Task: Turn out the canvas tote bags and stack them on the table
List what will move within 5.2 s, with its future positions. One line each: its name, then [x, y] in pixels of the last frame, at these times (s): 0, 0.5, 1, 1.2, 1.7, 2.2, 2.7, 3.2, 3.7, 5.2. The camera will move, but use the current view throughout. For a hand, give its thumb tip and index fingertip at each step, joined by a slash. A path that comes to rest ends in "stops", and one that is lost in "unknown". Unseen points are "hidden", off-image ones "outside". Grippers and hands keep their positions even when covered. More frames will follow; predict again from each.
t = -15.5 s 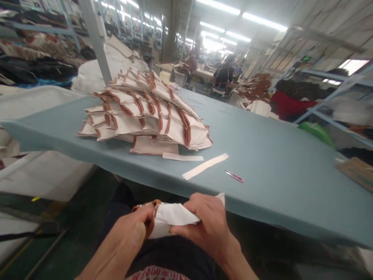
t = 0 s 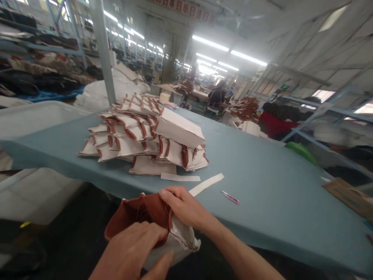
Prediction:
cream canvas tote bag with brown lining: [154, 229] [152, 252] [144, 271] [143, 275] [148, 273] [149, 271] [145, 263] [133, 268] [131, 274] [120, 274]
right hand: [157, 191]/[167, 207] [153, 200]/[150, 208] [131, 278]/[153, 258] outside/[153, 267] [140, 266]/[155, 261] [146, 263]/[154, 262] [150, 251]/[158, 257] [140, 263]/[148, 267] [138, 279]/outside [129, 248]/[130, 262]

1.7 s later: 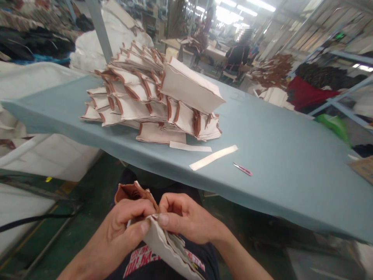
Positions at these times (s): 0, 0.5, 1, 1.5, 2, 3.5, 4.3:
cream canvas tote bag with brown lining: [159, 232] [159, 229] [155, 222] [144, 224] [142, 228] [129, 230] [143, 230]
left hand: [151, 219]/[148, 238] [155, 213]/[149, 231] [158, 211]/[161, 230] [148, 213]/[153, 227] [149, 217]/[151, 230] [130, 218]/[131, 236] [139, 206]/[128, 225]
right hand: [148, 230]/[165, 221] [156, 222]/[164, 222] [159, 212]/[168, 218] [150, 221]/[158, 224] [149, 232]/[155, 236] [137, 209]/[140, 221] [148, 205]/[148, 206]

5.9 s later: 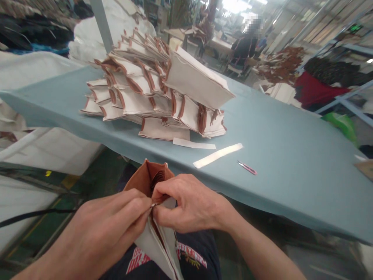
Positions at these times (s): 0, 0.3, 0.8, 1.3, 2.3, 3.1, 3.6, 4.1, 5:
cream canvas tote bag with brown lining: [155, 220] [151, 223] [145, 232] [150, 231] [156, 225] [163, 224] [145, 213] [153, 219] [157, 201]
left hand: [143, 208]/[144, 223] [124, 221]/[147, 207] unknown
right hand: [161, 213]/[159, 215] [153, 214]/[156, 215] [147, 218]/[153, 215] [160, 225]/[160, 229] [168, 215]/[166, 223] [165, 209]/[160, 201] [148, 218]/[160, 218] [156, 216]/[165, 222] [172, 218]/[178, 226]

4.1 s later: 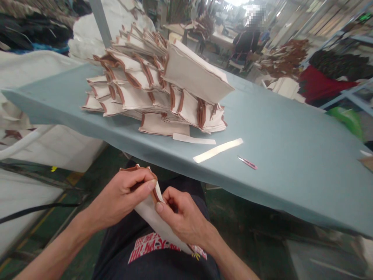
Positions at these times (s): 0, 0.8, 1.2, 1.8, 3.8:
cream canvas tote bag with brown lining: [153, 208] [156, 192] [158, 202] [159, 201] [163, 177]
left hand: [155, 179]/[149, 198] [168, 199]/[168, 210] [171, 206]/[172, 217] [168, 208]/[164, 209] [170, 180]/[166, 187]
right hand: [155, 206]/[165, 212] [171, 209]/[177, 217] [175, 217]/[180, 225] [168, 215]/[177, 221] [187, 147]/[187, 143]

